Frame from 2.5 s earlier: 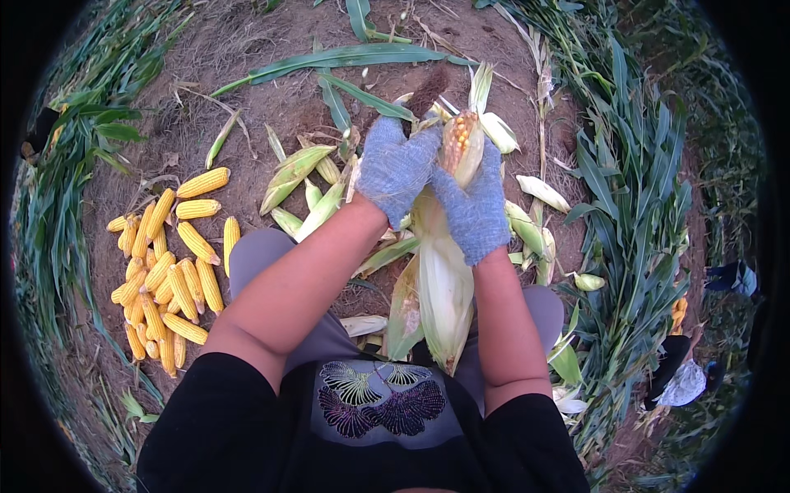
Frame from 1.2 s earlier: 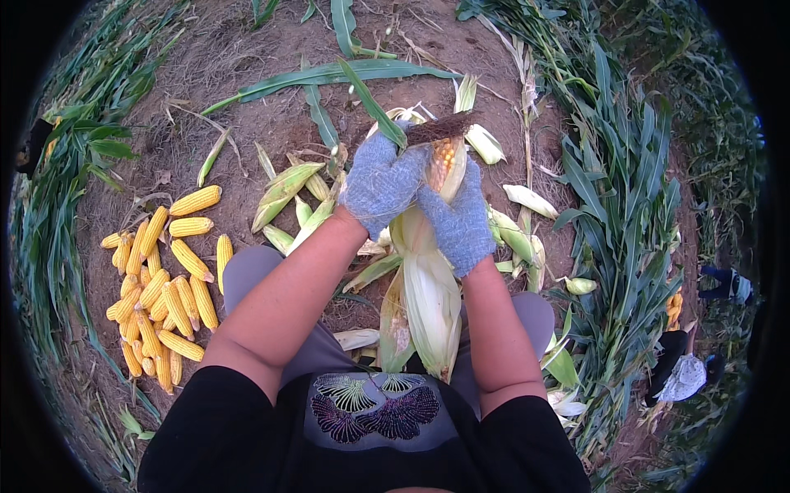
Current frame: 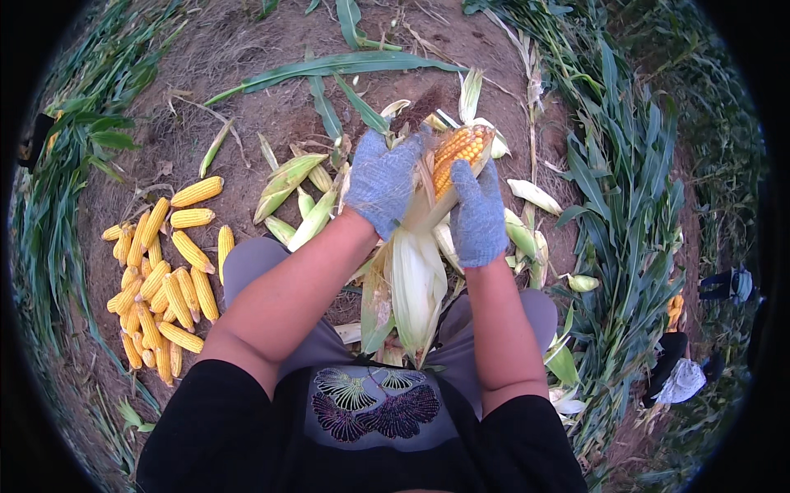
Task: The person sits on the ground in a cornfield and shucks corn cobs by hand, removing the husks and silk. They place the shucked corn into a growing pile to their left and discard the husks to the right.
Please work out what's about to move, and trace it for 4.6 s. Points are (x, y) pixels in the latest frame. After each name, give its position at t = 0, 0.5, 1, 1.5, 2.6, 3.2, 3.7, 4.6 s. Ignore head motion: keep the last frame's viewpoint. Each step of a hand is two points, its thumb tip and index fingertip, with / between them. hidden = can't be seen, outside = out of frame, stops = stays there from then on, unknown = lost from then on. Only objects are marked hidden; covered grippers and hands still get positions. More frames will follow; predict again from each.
large yellow corn cob: (454, 160) (475, 166) (533, 163) (461, 153) (443, 146) (428, 147) (430, 154) (394, 146)
pale green corn husk bunch: (413, 265) (412, 216) (459, 192) (429, 255) (432, 256) (413, 255) (392, 243) (382, 235)
left hand: (421, 137)/(413, 126) (365, 105)/(373, 104) (372, 157)/(379, 175) (459, 183)/(439, 141) (451, 161)/(429, 139) (418, 144)/(418, 126) (410, 142)/(401, 132) (375, 117)/(393, 119)
right hand: (458, 165)/(465, 144) (506, 153)/(490, 144) (524, 152)/(563, 154) (474, 160)/(477, 137) (485, 131)/(458, 124) (462, 131)/(442, 113) (484, 125)/(475, 115) (410, 130)/(416, 119)

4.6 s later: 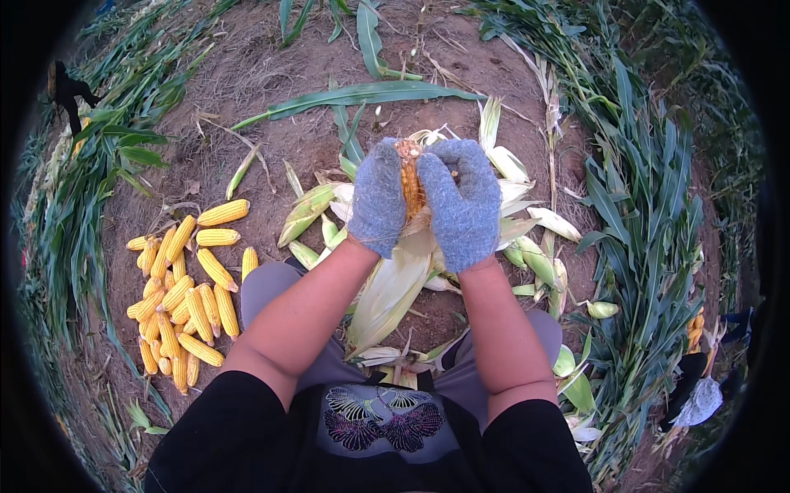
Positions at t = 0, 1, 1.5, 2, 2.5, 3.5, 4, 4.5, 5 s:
large yellow corn cob: (410, 180) (414, 171) (337, 147) (360, 158) (363, 188) (429, 195) (342, 175) (254, 147) (321, 150)
pale green corn husk bunch: (397, 265) (404, 259) (414, 212) (346, 232) (356, 284) (400, 282) (386, 257) (411, 321) (509, 134)
white inner husk leaves: hidden hidden hidden hidden hidden hidden hidden (294, 187) (333, 192)
left hand: (393, 152)/(410, 153) (434, 176)/(421, 145) (263, 109)/(297, 105) (388, 159)/(367, 138) (370, 155)/(362, 134) (460, 207)/(440, 179) (274, 112)/(303, 116) (182, 130)/(210, 117) (240, 119)/(273, 104)
right hand: (424, 166)/(429, 155) (443, 183)/(444, 155) (513, 171)/(504, 173) (465, 171)/(490, 142) (382, 257)/(390, 203) (392, 251)/(393, 227) (399, 239)/(405, 206) (406, 302)/(394, 278) (401, 225)/(371, 244)

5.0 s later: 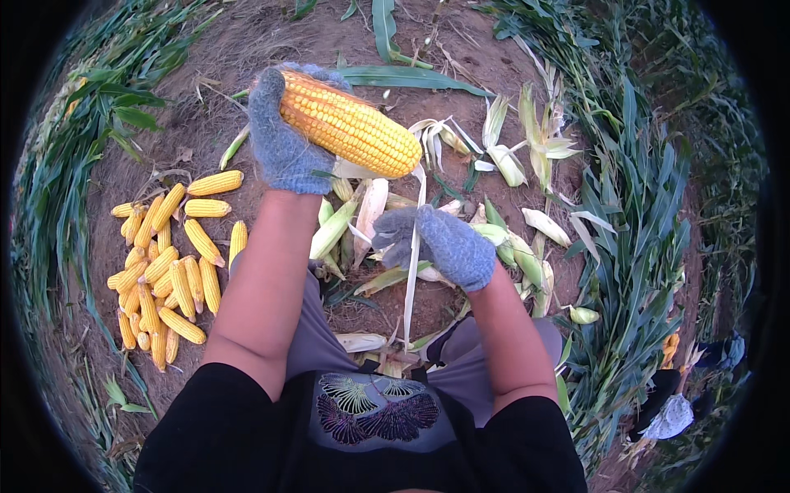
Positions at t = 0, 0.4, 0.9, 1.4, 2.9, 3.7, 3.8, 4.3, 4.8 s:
large yellow corn cob: (346, 124) (447, 166) (432, 154) (445, 196) (442, 189) (486, 175) (484, 174) (488, 170) (434, 180)
white inner husk leaves: (364, 170) (470, 123) (493, 149) (603, 153) (577, 245) stops
left hand: (263, 80)/(299, 70) (419, 134)/(416, 132) (452, 202)/(442, 141) (460, 240)/(455, 190) (430, 188)/(434, 175) (453, 163)/(444, 134) (478, 196)/(479, 182) (469, 215)/(460, 165) (409, 117)/(411, 109)
right hand: (420, 212)/(382, 228) (508, 157)/(473, 145) (496, 166)/(466, 148) (538, 155)/(524, 139) (476, 175)/(473, 149) (541, 168)/(518, 142) (543, 168)/(509, 142) (533, 159)/(529, 145) (491, 214)/(462, 193)

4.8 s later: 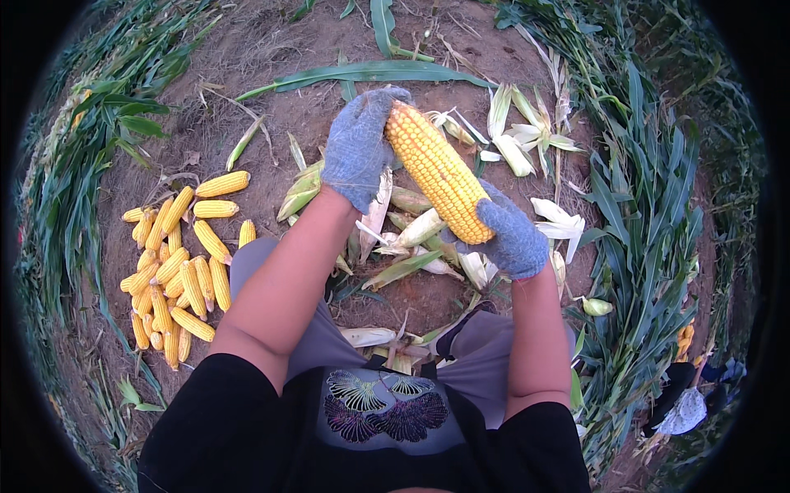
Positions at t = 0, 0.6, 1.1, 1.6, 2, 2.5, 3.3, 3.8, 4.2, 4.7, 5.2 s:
large yellow corn cob: (439, 173) (444, 171) (436, 180) (512, 146) (504, 160) (188, 231) stops
corn cob with pinkish tip: (420, 229) (420, 229) (420, 229) (420, 229) (420, 229) (420, 229) (420, 229) (424, 214) (426, 208) (419, 163) (438, 161)
pinkish white corn husk bunch: hidden hidden hidden hidden hidden hidden hidden hidden hidden (449, 179) (431, 179)
left hand: (398, 107)/(401, 99) (429, 123)/(409, 85) (393, 107)/(397, 110) (442, 174)/(432, 162) (438, 241)/(440, 233) (445, 174)/(456, 177) (391, 126)/(384, 112) (402, 127)/(397, 116) (398, 128)/(396, 118) (402, 113)/(409, 107) (383, 112)/(384, 97)
right hand: (486, 201)/(458, 182) (474, 210)/(453, 177) (438, 237)/(453, 182) (539, 176)/(494, 163) (501, 172)/(484, 165) (430, 211)/(441, 168) (456, 240)/(468, 236) (415, 222)/(442, 236) (444, 217)/(439, 210) (443, 218)/(469, 171) (426, 217)/(459, 166)

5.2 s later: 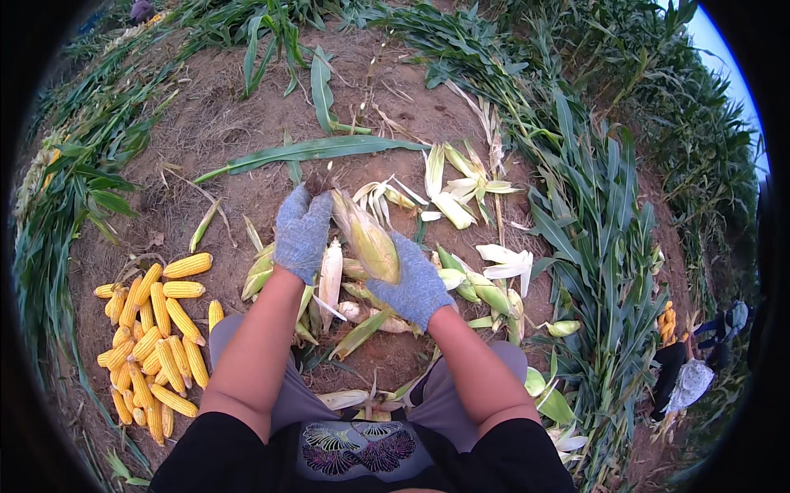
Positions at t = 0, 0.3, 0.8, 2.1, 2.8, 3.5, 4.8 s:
corn cob with pinkish tip: (367, 239) (362, 230) (361, 227) (420, 216) (446, 226) (457, 239) (385, 238)
pinkish white corn husk bunch: (373, 249) (369, 239) (371, 231) (403, 222) (421, 249) (413, 276) (358, 235)
left hand: (325, 196)/(325, 181) (320, 197)/(326, 186) (317, 194)/(326, 187) (369, 213)/(392, 207) (408, 256)/(416, 244) (360, 306)/(369, 282) (326, 212)/(350, 207)
right hand: (373, 283)/(397, 234) (374, 274)/(397, 228) (388, 259)/(402, 221) (443, 206)/(420, 197) (457, 195)/(443, 194) (482, 201)/(474, 200) (372, 261)/(401, 209)

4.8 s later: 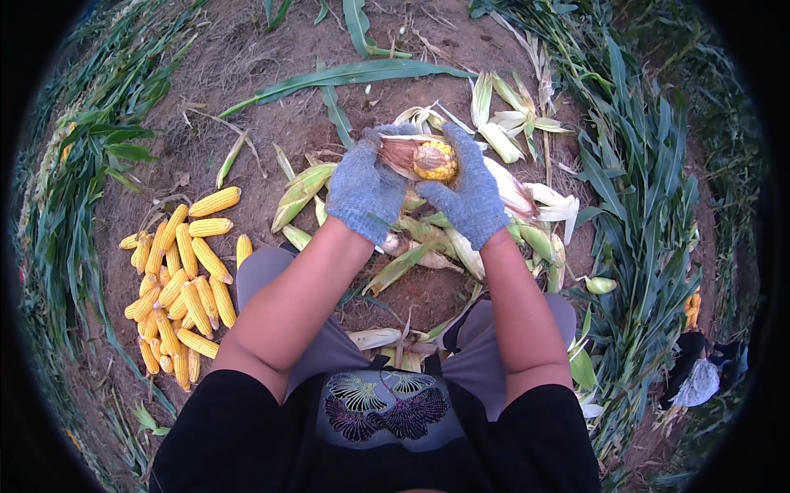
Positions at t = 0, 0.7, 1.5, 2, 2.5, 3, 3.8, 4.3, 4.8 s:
corn cob with pinkish tip: (434, 161) (464, 145) (533, 151) (488, 144) (385, 153) (377, 153) (358, 148) (369, 152) (395, 166)
pinkish white corn husk bunch: (401, 158) (435, 184) (429, 156) (439, 218) (413, 273) (389, 251) (408, 263) (527, 123) (531, 155)
left hand: (364, 132)/(393, 126) (387, 130)/(397, 147) (328, 130)/(345, 138) (443, 171)/(434, 126) (358, 112)/(377, 115) (318, 105)/(359, 109) (284, 94)/(318, 99) (285, 101)/(331, 107) (335, 103)/(361, 108)
right hand: (417, 187)/(451, 131) (499, 137)/(484, 122) (571, 141)/(560, 133) (460, 158)/(499, 121) (406, 203)/(421, 145) (388, 209)/(406, 168) (405, 221)/(401, 207) (490, 159)/(505, 131) (406, 218)/(427, 165)

